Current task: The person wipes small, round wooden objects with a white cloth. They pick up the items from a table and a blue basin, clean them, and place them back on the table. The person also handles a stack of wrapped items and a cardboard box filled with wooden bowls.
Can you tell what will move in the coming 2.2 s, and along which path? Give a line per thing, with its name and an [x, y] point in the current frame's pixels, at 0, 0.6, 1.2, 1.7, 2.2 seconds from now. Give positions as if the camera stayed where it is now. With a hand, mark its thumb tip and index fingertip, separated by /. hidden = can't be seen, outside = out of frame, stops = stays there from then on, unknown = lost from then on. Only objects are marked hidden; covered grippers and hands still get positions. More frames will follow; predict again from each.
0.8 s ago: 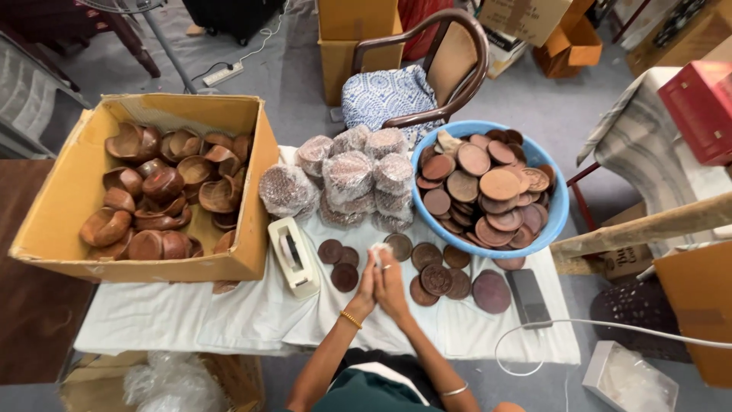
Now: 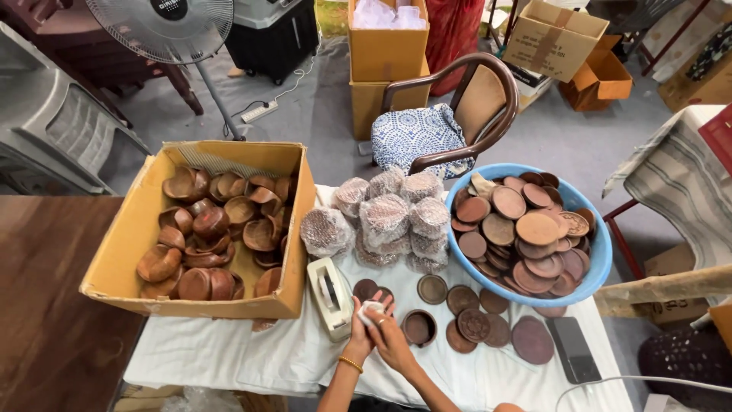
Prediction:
small white cloth: [369, 312] [390, 303] [383, 288] [414, 293] [425, 282]
left hand: [356, 293]/[387, 292] [370, 295]/[388, 293] [371, 276]/[393, 268] [415, 272]/[405, 258] [433, 284]/[421, 262]
right hand: [373, 325]/[372, 306] [390, 312]/[389, 296] [386, 307]/[383, 286] [419, 299]/[411, 288] [434, 298]/[425, 283]

